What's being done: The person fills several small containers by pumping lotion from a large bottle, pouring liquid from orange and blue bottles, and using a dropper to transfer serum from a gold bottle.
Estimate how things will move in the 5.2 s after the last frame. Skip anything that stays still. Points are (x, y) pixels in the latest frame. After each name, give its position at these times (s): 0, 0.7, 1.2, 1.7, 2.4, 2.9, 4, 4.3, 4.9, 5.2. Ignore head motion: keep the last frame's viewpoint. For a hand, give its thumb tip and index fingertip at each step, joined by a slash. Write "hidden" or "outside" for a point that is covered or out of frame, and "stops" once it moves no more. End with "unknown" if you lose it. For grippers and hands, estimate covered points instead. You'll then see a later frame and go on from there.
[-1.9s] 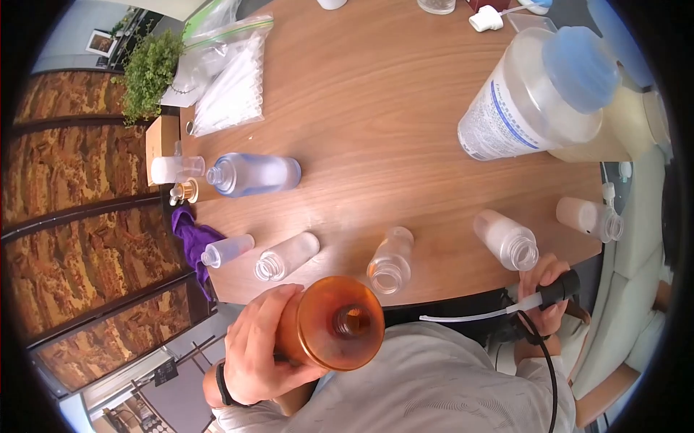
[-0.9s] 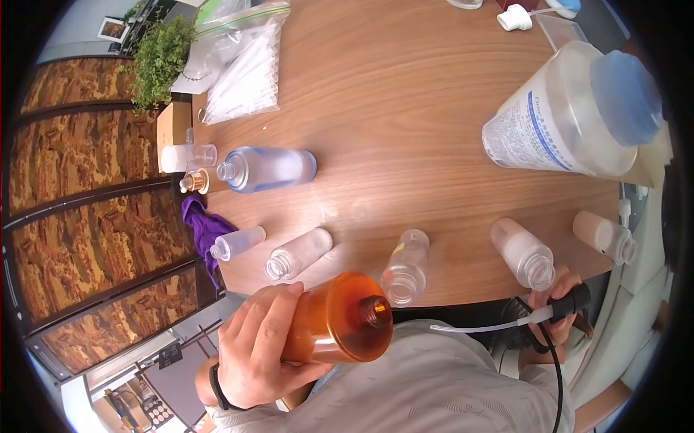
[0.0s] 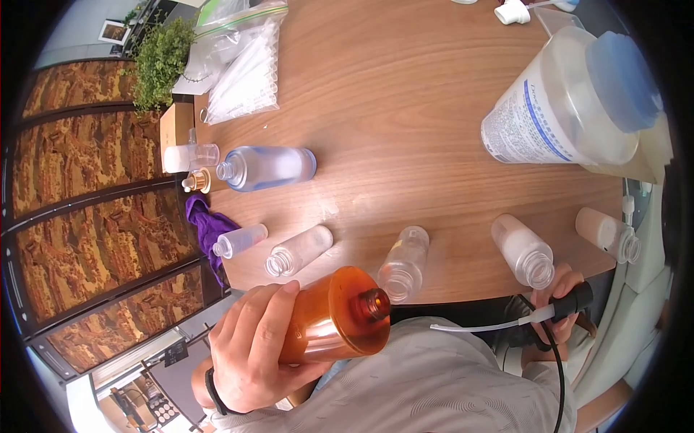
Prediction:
left hand: (331, 347)/(292, 284) (327, 349)/(292, 284) (333, 357)/(293, 288) (336, 360)/(294, 287) (329, 355)/(293, 285) (327, 357)/(292, 289) (324, 360)/(288, 289) (321, 361)/(288, 292) (317, 363)/(288, 295) (326, 360)/(293, 293)

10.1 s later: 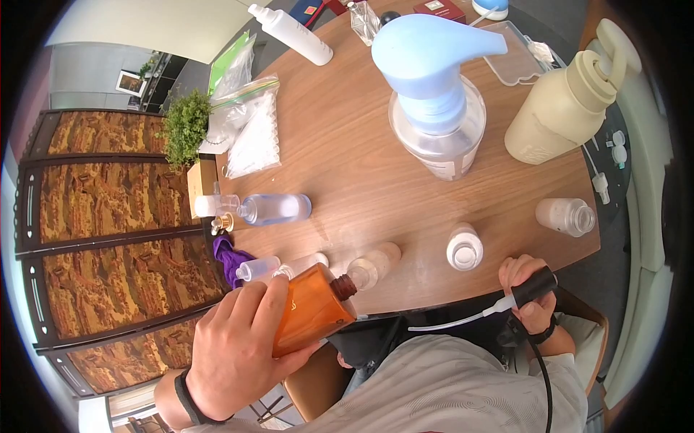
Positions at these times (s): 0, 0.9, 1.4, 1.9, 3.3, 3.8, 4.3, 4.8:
orange translucent bottle: (305, 312) (305, 312) (304, 312) (306, 312) (335, 363) (377, 380) (400, 393) (394, 383)
black pump head with tube: (534, 287) (534, 287) (534, 288) (532, 288) outside outside (421, 425) (426, 402)
left hand: (307, 348)/(280, 279) (306, 345)/(282, 280) (308, 350)/(280, 278) (309, 349)/(280, 281) (344, 381)/(316, 343) (376, 395)/(371, 361) (395, 408)/(399, 375) (389, 400)/(392, 363)
right hand: (522, 315)/(517, 280) (524, 316)/(518, 279) (523, 316)/(517, 279) (522, 313)/(518, 279) outside/(463, 409) outside (418, 426)/(403, 405) (496, 399)/(499, 380)

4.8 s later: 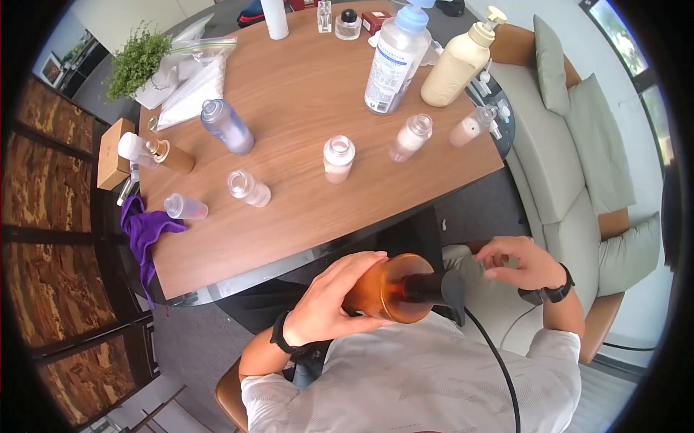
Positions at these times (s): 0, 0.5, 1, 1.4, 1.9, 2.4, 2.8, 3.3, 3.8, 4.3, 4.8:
orange translucent bottle: (388, 288) (384, 286) (369, 283) (353, 275) (346, 270) (338, 268) (332, 267) (328, 267) (308, 269) hidden (221, 90)
black pump head with tube: (435, 289) (433, 284) (422, 273) (401, 257) (392, 257) (392, 258) (385, 258) (377, 251) (385, 238) outside (313, 28)
left hand: (386, 324)/(382, 254) (384, 322)/(376, 253) (379, 319)/(363, 247) (370, 312)/(345, 237) (365, 302)/(335, 231) (365, 303)/(331, 227) (361, 301)/(327, 225) (359, 297)/(323, 222) (359, 292)/(317, 219) (304, 266)/(295, 250) (246, 241)/(254, 256)
right hand: (488, 276)/(479, 259) (438, 301)/(406, 262) (418, 301)/(393, 256) (393, 290)/(369, 228) (381, 297)/(360, 240) (384, 296)/(362, 241) (375, 291)/(358, 238) (359, 287)/(349, 233) (367, 302)/(334, 209) (350, 66)/outside (303, 80)/(307, 34)

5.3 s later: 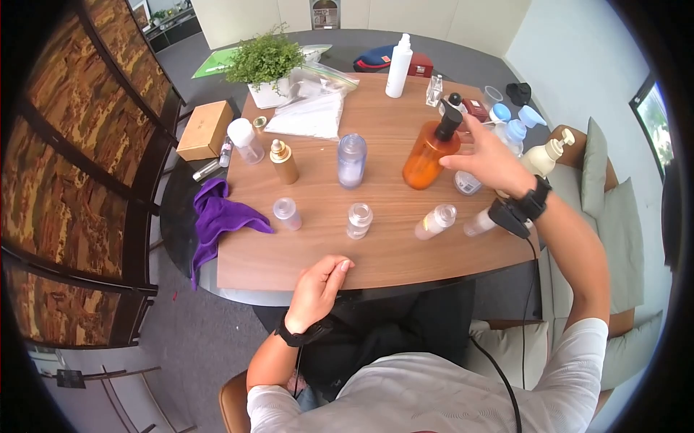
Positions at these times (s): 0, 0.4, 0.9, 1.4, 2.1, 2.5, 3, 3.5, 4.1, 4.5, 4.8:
blue translucent bottle: (351, 161) (351, 161) (351, 161) (350, 159) (373, 304) (340, 294) (316, 277) stops
small clear bottle: (359, 221) (359, 221) (359, 221) (359, 221) (359, 221) (359, 221) (359, 221) (369, 247) (366, 258) stops
left hand: (346, 265)/(349, 264) (354, 269)/(348, 282) (338, 259)/(336, 247) (326, 255)/(333, 269) (377, 327)/(364, 271) (352, 312)/(335, 277) (333, 294)/(311, 261) (329, 291)/(308, 256) (320, 291)/(315, 250) (315, 292)/(314, 251) (309, 295)/(314, 249)
right hand: (444, 159)/(451, 115) (482, 210)/(483, 209) (372, 166)/(366, 122) (354, 162)/(354, 134) (385, 324)/(364, 284) (384, 281)/(382, 240) (357, 241)/(366, 200) (363, 263)/(364, 231) (361, 272)/(360, 239) stops

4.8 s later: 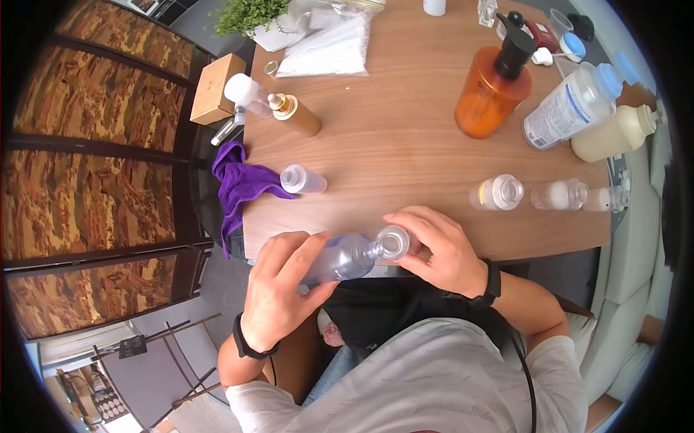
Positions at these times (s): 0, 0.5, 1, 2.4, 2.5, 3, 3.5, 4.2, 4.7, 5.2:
left hand: (326, 283)/(325, 236) (322, 285)/(326, 236) (318, 286)/(326, 236) (310, 292)/(325, 234) (310, 293)/(326, 235) (312, 291)/(329, 234) (307, 295)/(325, 236) stops

